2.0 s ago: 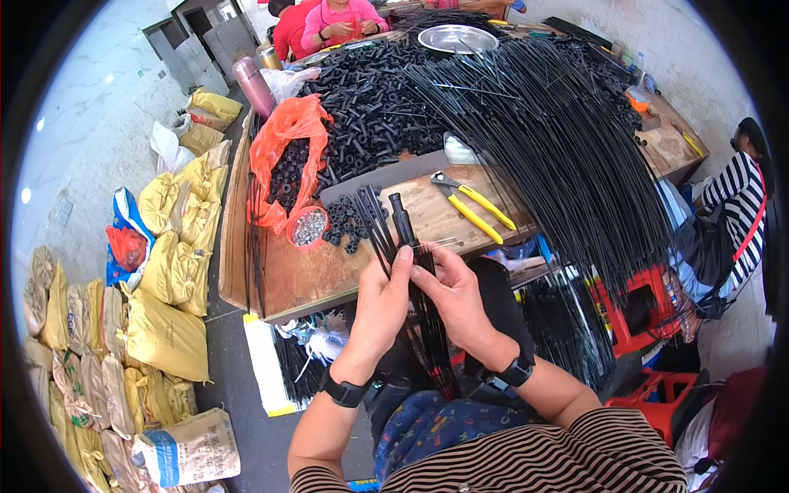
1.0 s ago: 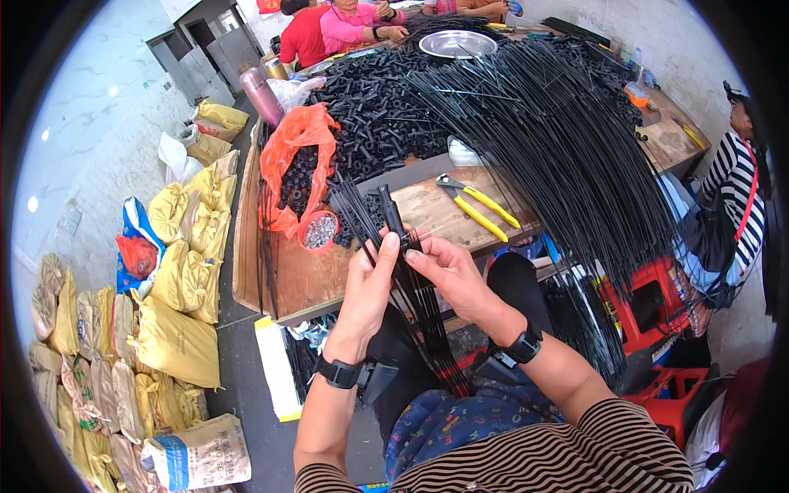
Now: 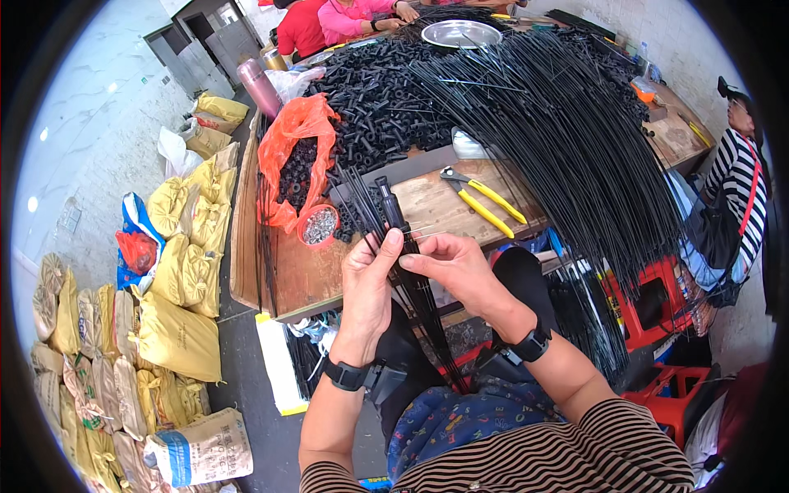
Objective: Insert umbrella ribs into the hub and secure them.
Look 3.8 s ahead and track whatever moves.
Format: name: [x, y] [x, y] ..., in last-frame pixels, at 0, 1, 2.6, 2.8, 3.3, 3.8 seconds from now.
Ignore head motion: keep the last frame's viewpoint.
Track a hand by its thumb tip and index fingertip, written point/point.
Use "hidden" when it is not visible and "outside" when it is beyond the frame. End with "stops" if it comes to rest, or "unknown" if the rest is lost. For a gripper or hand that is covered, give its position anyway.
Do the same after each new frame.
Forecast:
right hand: [407, 263]/[411, 261] [397, 267]/[397, 252] [413, 278]/[405, 288] [411, 279]/[406, 289] [408, 315]/[417, 315] [417, 262]/[432, 245]

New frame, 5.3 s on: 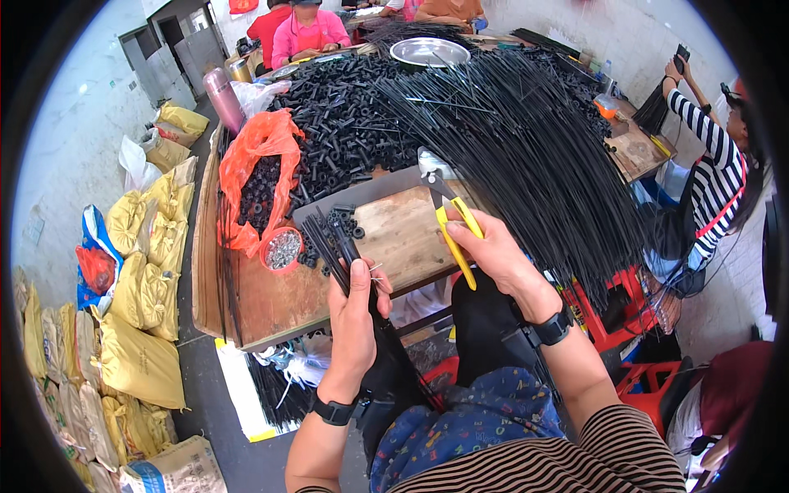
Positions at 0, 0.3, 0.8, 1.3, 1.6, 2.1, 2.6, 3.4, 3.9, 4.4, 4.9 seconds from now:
black umbrella rib bundle with hub: [376, 311] [376, 312] [359, 315] [375, 309] [387, 309] [388, 312] [379, 312] [380, 316] [384, 315] stops
yellow-handled pliers: [454, 226] [430, 181] [441, 177] [431, 297] [439, 293] [451, 289] [443, 287] [447, 294] [450, 306] [455, 303] [454, 310]
left hand: [357, 260]/[372, 265] [358, 262]/[373, 266] [337, 266]/[353, 271] [356, 257]/[372, 265] [368, 251]/[382, 267] [372, 251]/[391, 264] [363, 254]/[383, 264] [367, 260]/[382, 273] [371, 257]/[394, 270] [380, 261]/[397, 273] [379, 259]/[397, 268]
right hand: [447, 223]/[441, 217] [436, 193]/[439, 175] [448, 202]/[451, 191] [437, 306]/[424, 282] [450, 299]/[432, 260] [456, 304]/[443, 280] [458, 289]/[451, 274] [465, 323]/[448, 272] [465, 295]/[453, 325] [466, 284]/[451, 311] [461, 304]/[461, 338]

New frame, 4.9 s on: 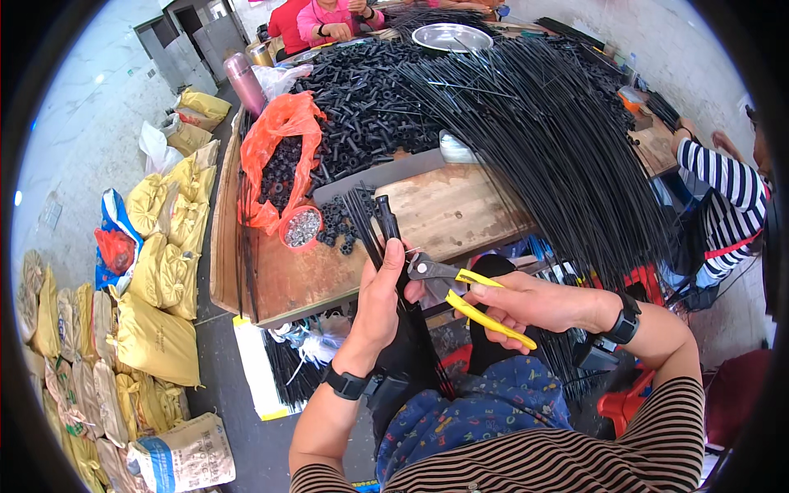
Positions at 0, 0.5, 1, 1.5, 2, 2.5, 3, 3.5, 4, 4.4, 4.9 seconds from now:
yellow-handled pliers: [466, 292] [480, 274] [476, 273] [484, 258] [475, 291] [483, 288] [458, 309] [456, 310] [456, 308] [464, 298] [467, 260]
left hand: [394, 239]/[413, 250] [404, 242]/[423, 255] [403, 242]/[418, 248] [412, 237]/[423, 240] [400, 245]/[414, 249] [392, 240]/[413, 253] [399, 230]/[412, 258] [401, 232]/[412, 257] [398, 231]/[409, 259] [388, 219]/[416, 248] [375, 220]/[406, 244]
right hand: [474, 288]/[473, 322] [480, 283]/[508, 298] [486, 281]/[474, 278] [491, 271]/[473, 246] [484, 334]/[464, 305] [500, 296]/[482, 286] [469, 317]/[453, 342] [463, 348]/[459, 354] [465, 352]/[460, 356] [470, 343]/[468, 324] [500, 285]/[498, 238]

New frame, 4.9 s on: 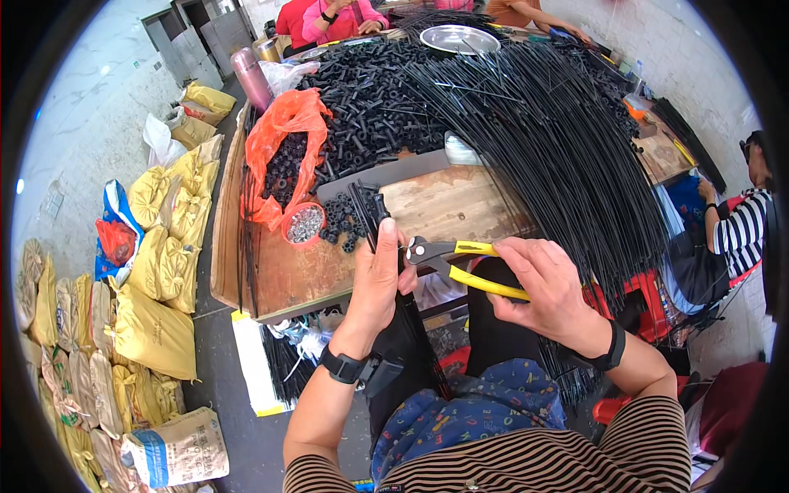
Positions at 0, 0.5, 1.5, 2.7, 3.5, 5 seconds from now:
yellow-handled pliers: [470, 264] [461, 291] [446, 284] [434, 281] [448, 296] [465, 270]
left hand: [380, 220]/[410, 246] [387, 225]/[410, 250] [385, 215]/[407, 234] [372, 211]/[391, 231] [385, 221]/[401, 246] [382, 223]/[417, 240]
right hand: [501, 290]/[502, 244] [478, 337]/[470, 293] [475, 275]/[447, 303] [465, 272]/[434, 302] [457, 332]/[444, 318] [486, 291]/[478, 250]

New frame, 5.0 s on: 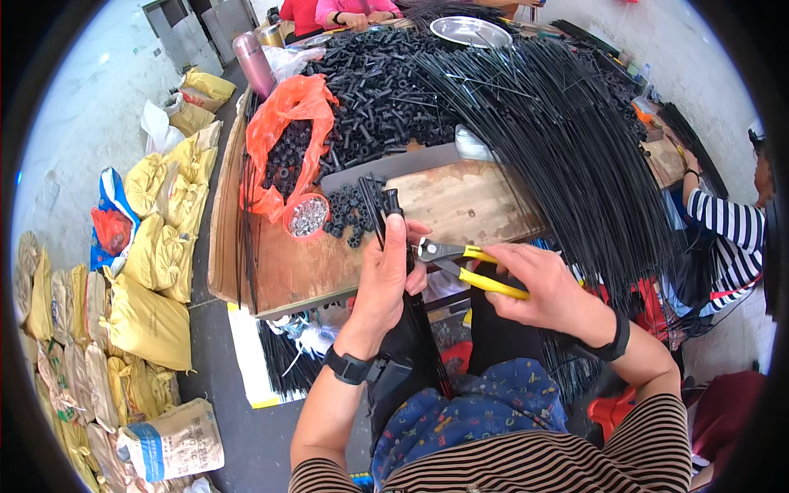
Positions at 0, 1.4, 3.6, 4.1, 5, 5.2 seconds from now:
black umbrella rib bundle with hub: [406, 290] [367, 307] [388, 289] [402, 287] stops
yellow-handled pliers: [476, 267] [443, 293] [411, 221] [437, 210] [435, 218] [434, 219]
left hand: [391, 216]/[426, 234] [332, 245]/[372, 261] [365, 226]/[392, 229] [382, 212]/[410, 216] [380, 213]/[413, 223] [379, 214]/[414, 223]
right hand: [496, 289]/[490, 247] [439, 302]/[438, 320] [415, 232]/[414, 213] [430, 225]/[423, 209] [413, 237]/[397, 220] [412, 238]/[397, 221]

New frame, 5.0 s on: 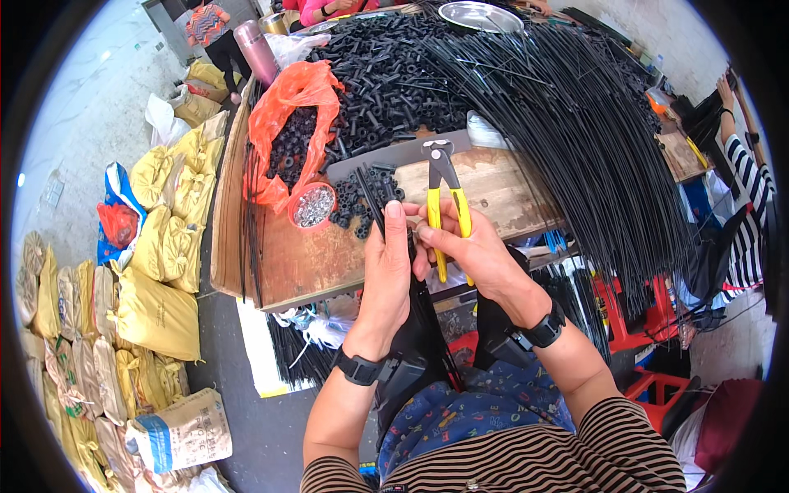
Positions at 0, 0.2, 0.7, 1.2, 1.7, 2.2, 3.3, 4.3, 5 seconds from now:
yellow-handled pliers: [448, 210] [446, 210] [451, 211] [469, 255] [470, 271] [477, 270] [492, 241] [472, 263] [475, 272]
left hand: [389, 205]/[424, 215] [388, 205]/[425, 215] [397, 206]/[428, 215] [374, 205]/[420, 227] [382, 207]/[421, 233] [385, 210]/[421, 238] [397, 214]/[435, 245] [382, 211]/[418, 235] [387, 214]/[422, 242]
right hand: [424, 230]/[407, 212] [423, 231]/[407, 212] [425, 230]/[420, 213] [462, 251]/[462, 264] [466, 266]/[467, 289] [467, 270]/[477, 291] [488, 246]/[476, 252] [468, 267]/[458, 240] [468, 271]/[457, 273]

